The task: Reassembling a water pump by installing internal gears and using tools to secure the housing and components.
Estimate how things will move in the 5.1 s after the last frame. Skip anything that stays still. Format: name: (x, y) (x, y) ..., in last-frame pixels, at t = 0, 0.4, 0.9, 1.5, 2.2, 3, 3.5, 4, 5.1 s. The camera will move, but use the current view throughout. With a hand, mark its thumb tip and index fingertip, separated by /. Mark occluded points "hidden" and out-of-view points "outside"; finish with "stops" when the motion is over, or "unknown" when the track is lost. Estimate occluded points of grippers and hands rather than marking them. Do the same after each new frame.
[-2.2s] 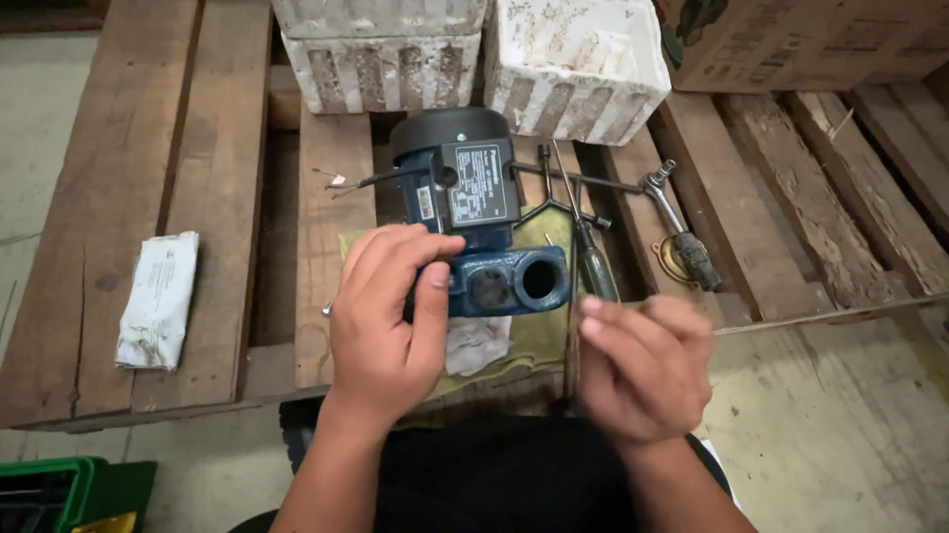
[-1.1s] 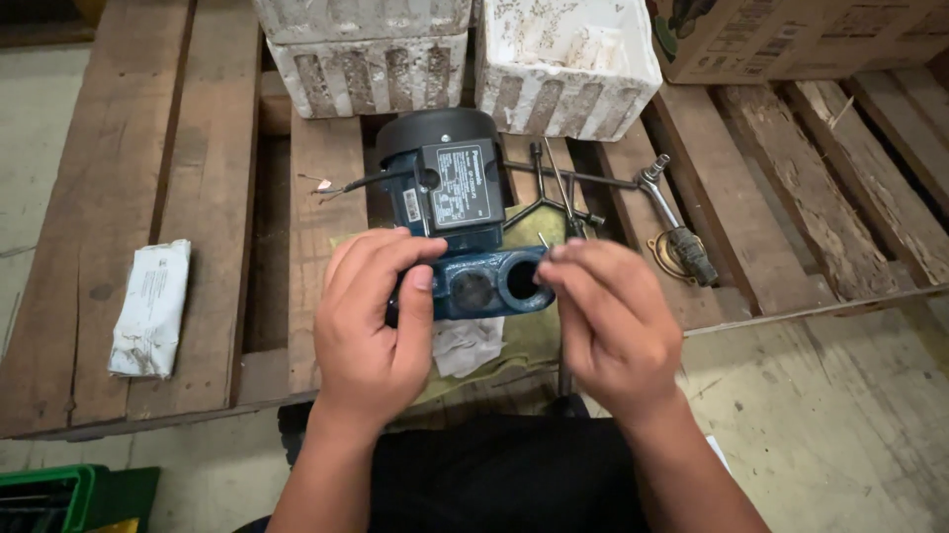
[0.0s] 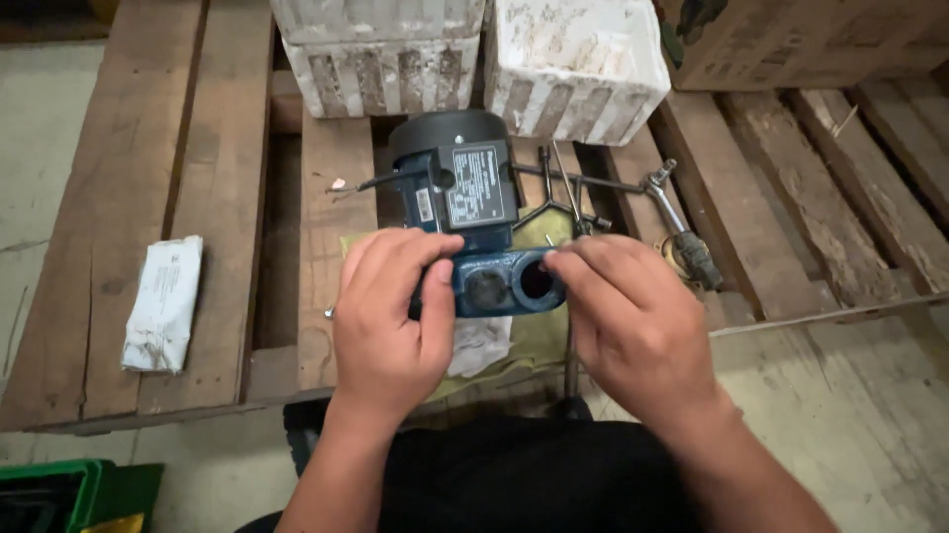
blue water pump: (461, 216) (449, 224) (449, 224) (475, 220) (484, 217) (467, 215) (450, 220) (442, 225) (431, 228)
small piece of sandpaper: hidden hidden (536, 241) (560, 259) (566, 251) hidden hidden (510, 242) hidden
right hand: (579, 269)/(554, 259) (565, 268)/(535, 259) (554, 244)/(536, 234) (574, 267)/(575, 245) (569, 259)/(573, 244) (498, 257)/(484, 233) (517, 288)/(488, 260) (531, 249)/(508, 234) (517, 276)/(510, 268)

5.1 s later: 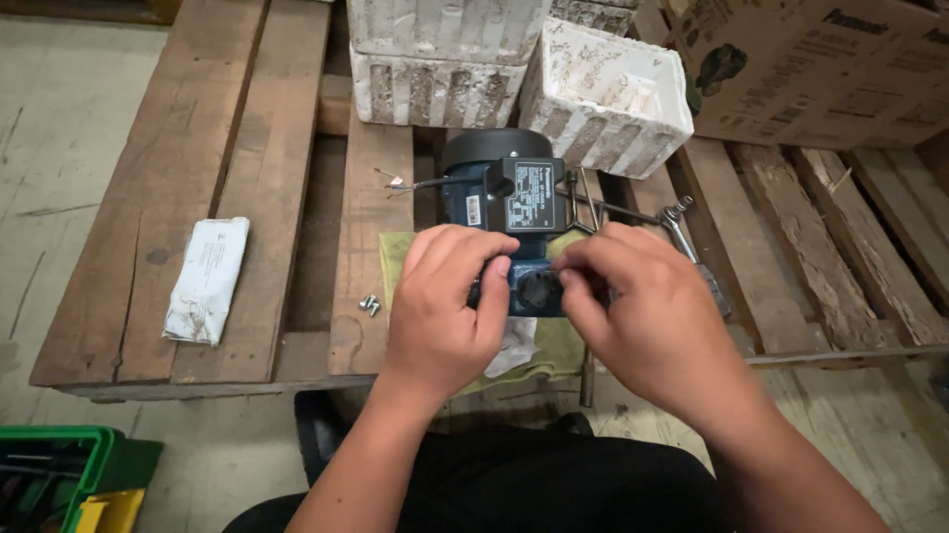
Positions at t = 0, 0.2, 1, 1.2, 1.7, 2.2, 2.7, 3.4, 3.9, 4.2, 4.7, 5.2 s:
blue water pump: (506, 224) (506, 223) (507, 225) (507, 226) (505, 231) (512, 218) (509, 224) (570, 198) (588, 207) (608, 207) (611, 204) (630, 210)
small piece of sandpaper: hidden hidden hidden (545, 273) (665, 264) hidden hidden hidden (680, 30) (688, 24) (680, 28) (693, 28)
left hand: (500, 262)/(516, 253) (501, 262)/(515, 254) (501, 262)/(515, 254) (500, 262)/(515, 254) (457, 254)/(480, 233) (485, 270)/(487, 250) (380, 192)/(386, 181) (436, 226)/(402, 144) (495, 296)/(414, 183) (514, 302)/(416, 186) (521, 306)/(424, 190) (535, 311)/(439, 199)
right hand: (570, 277)/(563, 270) (566, 272)/(557, 265) (565, 272)/(556, 267) (565, 283)/(560, 282) (685, 265)/(673, 251) (640, 144)/(615, 159) (632, 129)/(607, 138) (696, 47)/(672, 55) (683, 39)/(659, 42) (692, 29)/(668, 31) (682, 30)/(667, 38) (696, 33)/(678, 39)

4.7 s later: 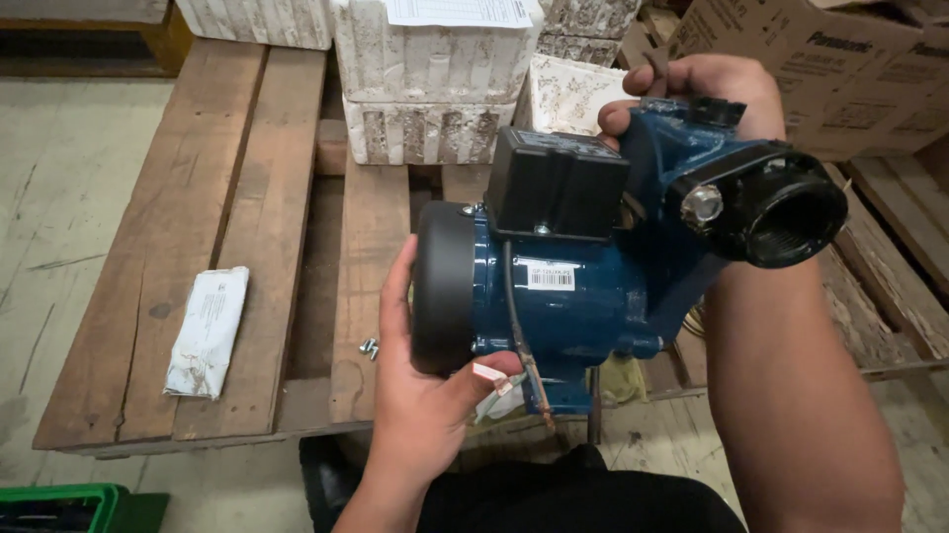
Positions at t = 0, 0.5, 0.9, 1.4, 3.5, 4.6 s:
blue water pump: (599, 249) (618, 255) (622, 252) (619, 257) (557, 243) (567, 256)
small piece of sandpaper: (657, 70) (669, 69) (670, 65) (674, 64) hidden (698, 319)
left hand: (514, 357)/(414, 239) (528, 362)/(430, 246) (535, 363)/(428, 247) (546, 390)/(359, 268) (463, 343)/(487, 286) (472, 365)/(478, 284)
right hand: (660, 71)/(644, 80) (674, 74)/(655, 81) (676, 70)/(653, 75) (671, 55)/(657, 69) (592, 293)/(746, 220) (548, 296)/(684, 285)

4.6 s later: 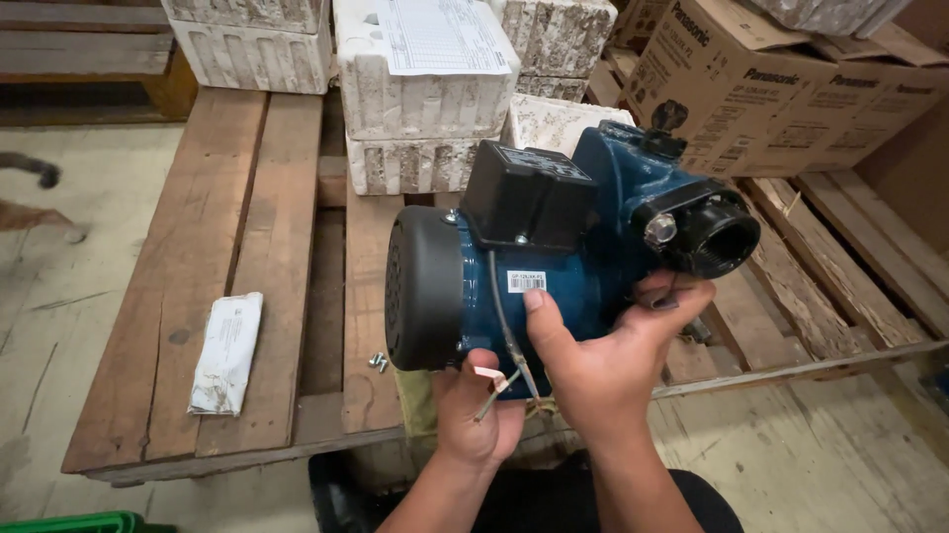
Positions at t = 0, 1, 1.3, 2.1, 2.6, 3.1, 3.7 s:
blue water pump: (558, 258) (560, 257) (554, 256) (552, 244) (513, 259) (525, 261) (532, 262)
green cloth: (418, 397) (418, 397) (418, 397) (418, 397) (418, 397) (418, 397) (503, 330)
left hand: (483, 354)/(481, 290) (486, 362)/(470, 290) (474, 360)/(475, 289) (426, 259)/(422, 229) (419, 261)/(411, 248) (396, 287)/(401, 260) (387, 278)/(376, 286)
right hand: (544, 291)/(653, 276) (554, 298)/(660, 276) (571, 304)/(673, 264) (631, 239)/(616, 227) (594, 222)/(584, 214) (611, 176)/(576, 181) (598, 194)/(581, 203)

